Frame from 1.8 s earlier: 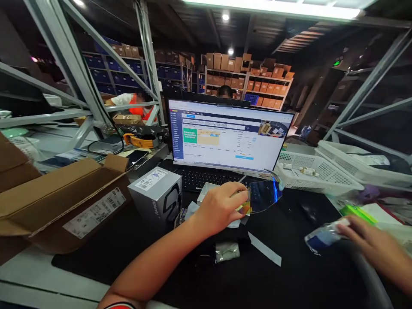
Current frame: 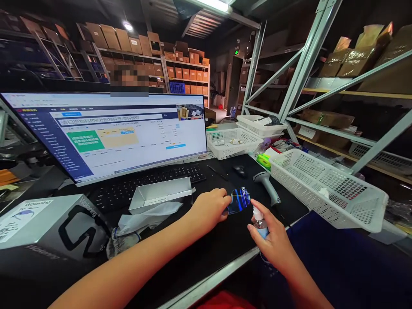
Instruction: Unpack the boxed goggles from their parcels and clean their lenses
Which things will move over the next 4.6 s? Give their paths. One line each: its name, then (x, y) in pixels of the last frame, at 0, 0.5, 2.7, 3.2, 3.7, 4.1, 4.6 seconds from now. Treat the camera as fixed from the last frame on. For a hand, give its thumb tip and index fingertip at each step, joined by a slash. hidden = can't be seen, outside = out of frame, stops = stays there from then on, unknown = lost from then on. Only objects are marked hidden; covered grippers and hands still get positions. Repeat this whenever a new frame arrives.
mirrored-lens goggles: (237, 201) (234, 199) (203, 166) (213, 173) (212, 172) (208, 169) (188, 167)
small spray bottle: (261, 227) (255, 210) (241, 153) stops
white cleaning tissue: hidden hidden hidden (263, 135) (251, 139) (233, 147) (197, 163)
left hand: (223, 212)/(226, 206) (222, 209)/(224, 203) (200, 180)/(199, 175) (205, 182)/(203, 179) (203, 181)/(202, 179) (202, 182)/(201, 177) (195, 183)/(195, 180)
right hand: (252, 224)/(252, 200) (251, 211)/(250, 190) (261, 130)/(263, 131) (269, 120)/(271, 128) unknown

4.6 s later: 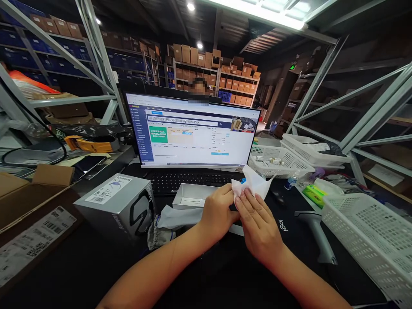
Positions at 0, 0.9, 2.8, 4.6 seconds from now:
mirrored-lens goggles: (241, 185) (244, 190) (240, 183) (250, 178)
white cleaning tissue: (254, 185) (255, 170) (238, 207) (235, 200)
left hand: (242, 203)/(243, 200) (244, 200)/(241, 195) (232, 193)/(233, 192) (236, 200)/(237, 196)
right hand: (248, 217)/(238, 198) (256, 190)/(250, 173) (251, 191)/(239, 184) (248, 190)/(260, 205)

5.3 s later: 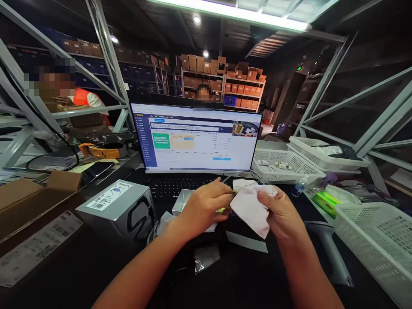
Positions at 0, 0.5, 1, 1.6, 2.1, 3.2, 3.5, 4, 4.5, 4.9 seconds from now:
mirrored-lens goggles: (230, 203) (245, 222) (244, 231) (242, 226) (222, 188) (248, 179) (241, 196) (239, 208) (239, 222) (232, 223)
white cleaning tissue: (252, 207) (267, 228) (273, 260) (273, 250) (229, 211) (246, 212) (224, 232) (271, 225) (304, 224) (254, 257)
left hand: (229, 207)/(233, 206) (227, 214)/(234, 217) (229, 218)/(229, 220) (225, 216)/(236, 216) (223, 185)/(222, 182) (243, 220)/(247, 201) (234, 210)/(235, 188) (223, 215)/(241, 197) (216, 226)/(240, 213) (225, 217)/(232, 204)
right hand: (261, 193)/(263, 194) (268, 217)/(282, 222) (255, 240)/(280, 234) (261, 231)/(291, 228) (230, 214)/(234, 230) (260, 190)/(271, 206) (238, 204)/(257, 226) (254, 195)/(276, 203) (278, 203)/(306, 219) (242, 231)/(268, 230)

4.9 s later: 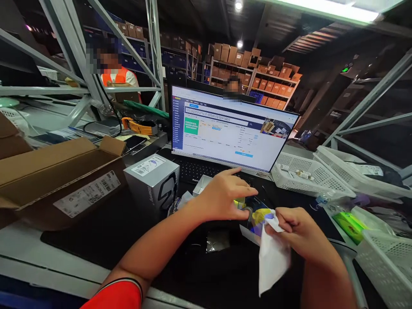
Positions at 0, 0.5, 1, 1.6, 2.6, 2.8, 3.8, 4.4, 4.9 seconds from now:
mirrored-lens goggles: (254, 215) (256, 218) (258, 218) (258, 218) (257, 217) (256, 215) (249, 214) (284, 180) (285, 182)
white cleaning tissue: (273, 251) (277, 253) (277, 252) (271, 243) (266, 235) (275, 239) (266, 228) (277, 195) (281, 196)
left hand: (248, 208)/(258, 198) (246, 207)/(256, 199) (248, 209)/(257, 201) (249, 209)/(260, 203) (253, 210)/(263, 206) (243, 202)/(257, 198) (246, 206)/(255, 198) (255, 209)/(260, 184) (270, 214)/(271, 210)
right hand: (264, 225)/(291, 231) (269, 235)/(299, 235) (268, 240)/(297, 236) (270, 235)/(302, 239) (268, 226)/(302, 241) (279, 223)/(304, 227) (264, 240)/(275, 235) (284, 191)/(294, 205) (294, 194)/(297, 205)

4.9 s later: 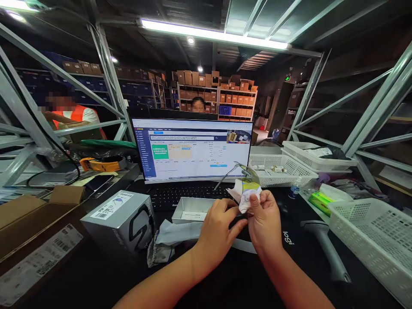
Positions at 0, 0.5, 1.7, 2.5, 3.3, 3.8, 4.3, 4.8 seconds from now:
mirrored-lens goggles: (247, 184) (240, 190) (235, 190) (238, 190) (238, 193) (242, 217) (236, 225) (220, 181)
white cleaning tissue: (245, 197) (239, 200) (241, 202) (248, 192) (253, 194) (257, 195) (244, 223) (290, 176)
left hand: (242, 218)/(243, 213) (238, 213)/(237, 224) (227, 209)/(230, 192) (229, 208)/(233, 202) (227, 210)/(231, 202) (224, 222)/(232, 222) (228, 225)/(229, 224) (219, 202)/(212, 196)
right hand: (252, 193)/(262, 202) (238, 204)/(256, 210) (233, 202)/(254, 209) (245, 193)/(259, 205) unknown

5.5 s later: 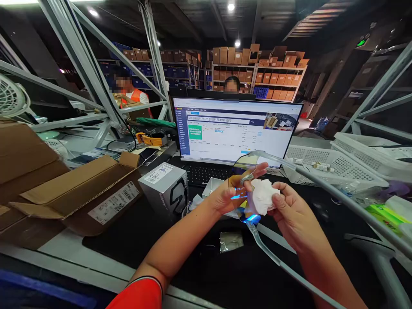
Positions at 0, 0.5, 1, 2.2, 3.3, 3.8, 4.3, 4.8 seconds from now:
mirrored-lens goggles: (247, 189) (251, 200) (245, 194) (256, 199) (258, 195) (244, 188) (248, 193) (241, 169)
white cleaning tissue: (262, 196) (249, 216) (290, 203) (254, 222) (256, 223) (274, 207) (263, 215) (282, 234)
left hand: (242, 187)/(252, 196) (248, 201)/(251, 200) (242, 200)/(248, 200) (258, 198)/(263, 201) (259, 191)/(262, 196) (231, 183)/(245, 192) (240, 190)/(251, 196) (238, 172)/(242, 175)
right hand: (272, 193)/(270, 188) (254, 199)/(265, 202) (285, 204)/(298, 194) (263, 230)/(250, 237) (262, 228)/(255, 238) (274, 191)/(272, 182) (253, 199)/(246, 189) (275, 216)/(269, 214)

